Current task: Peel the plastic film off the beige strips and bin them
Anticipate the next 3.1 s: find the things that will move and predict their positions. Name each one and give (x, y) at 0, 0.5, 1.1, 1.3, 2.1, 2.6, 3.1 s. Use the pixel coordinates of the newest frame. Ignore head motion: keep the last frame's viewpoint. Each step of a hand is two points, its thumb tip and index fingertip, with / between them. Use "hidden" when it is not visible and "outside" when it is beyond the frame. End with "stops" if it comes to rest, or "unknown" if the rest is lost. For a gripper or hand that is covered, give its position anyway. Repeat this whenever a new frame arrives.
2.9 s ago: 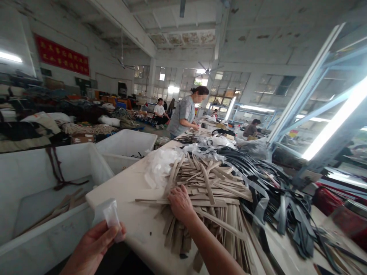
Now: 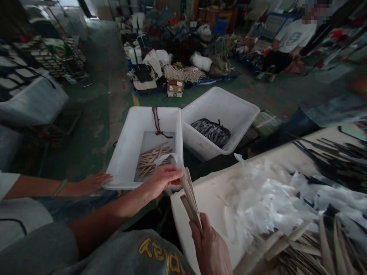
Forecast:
bunch of beige strips: (192, 203) (152, 178) (140, 156) (110, 148) (50, 133) (76, 122) (85, 114)
single beige strip in film: hidden (122, 154) (63, 135) (72, 138) (52, 126) (76, 117) (84, 102)
left hand: (185, 177)/(185, 179) (113, 142)/(118, 146) (65, 133)/(70, 138) (75, 141)/(78, 145) (49, 130)/(55, 133) (70, 114)/(75, 119) (84, 99)/(88, 104)
right hand: (194, 223)/(193, 224) (146, 186)/(150, 199) (129, 160)/(130, 171) (103, 155)/(107, 160) (47, 136)/(46, 140) (71, 124)/(70, 127) (81, 115)/(81, 117)

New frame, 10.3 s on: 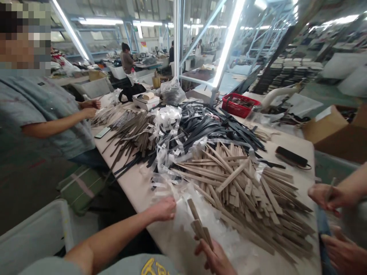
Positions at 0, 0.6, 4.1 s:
bunch of beige strips: (200, 228) (174, 184) hidden
left hand: (176, 216)/(179, 211) (168, 185)/(167, 190) (153, 158)/(155, 155)
right hand: (201, 236)/(193, 237) (167, 190)/(166, 196) unknown

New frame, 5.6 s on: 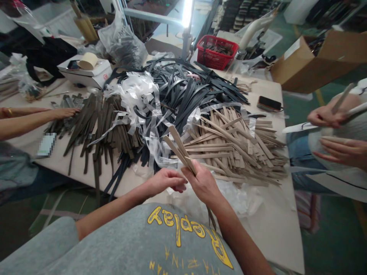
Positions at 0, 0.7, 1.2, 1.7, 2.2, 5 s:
bunch of beige strips: (183, 156) (205, 183) (204, 176) (193, 168) (202, 175) (259, 201)
clear plastic film sleeve: hidden (176, 156) (172, 151) (168, 141) (179, 140) (164, 135)
left hand: (186, 181)/(185, 185) (174, 152)/(175, 154) (180, 158)/(182, 160) (183, 170)/(187, 174) (188, 157)/(191, 158) (166, 141)/(166, 141)
right hand: (185, 168)/(186, 172) (199, 191)/(198, 204) (193, 183)/(196, 197) (186, 179)/(187, 190) (198, 182)/(196, 192) (239, 200)/(229, 201)

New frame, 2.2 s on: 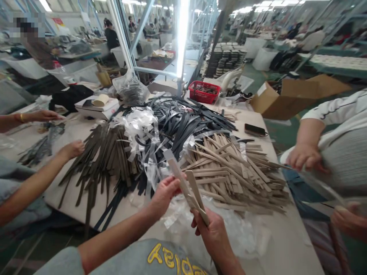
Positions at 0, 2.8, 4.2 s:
bunch of beige strips: (196, 200) (255, 228) (209, 194)
clear plastic film sleeve: (174, 166) (160, 161) (179, 193)
left hand: (182, 182)/(185, 183) (162, 167)/(163, 167) (184, 194)/(183, 199)
right hand: (193, 208)/(192, 221) (235, 229)/(228, 231) (208, 205)/(201, 210)

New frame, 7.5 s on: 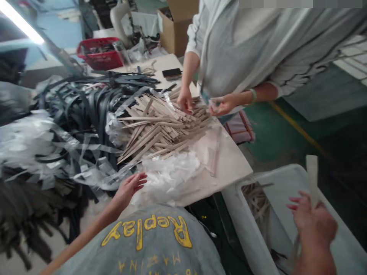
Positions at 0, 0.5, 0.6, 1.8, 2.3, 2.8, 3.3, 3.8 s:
bunch of beige strips: (311, 195) (194, 163) (190, 161) (191, 150) (152, 163) (115, 158) (116, 157) (127, 150)
clear plastic film sleeve: hidden hidden hidden (120, 173) (109, 157) (136, 183) (136, 186) (123, 186)
left hand: (141, 175)/(146, 175) (136, 161)/(134, 160) (137, 159)/(135, 160) (116, 180)/(116, 178) (105, 173)/(111, 177) (131, 193)/(137, 193) (136, 198)/(135, 200) (120, 186)/(131, 197)
right hand: (293, 194)/(287, 191) (187, 171)/(188, 168) (182, 169)/(183, 166) (179, 144)/(187, 154) (143, 168)/(145, 175) (118, 167)/(124, 171) (119, 167)/(127, 170) (126, 162)/(131, 165)

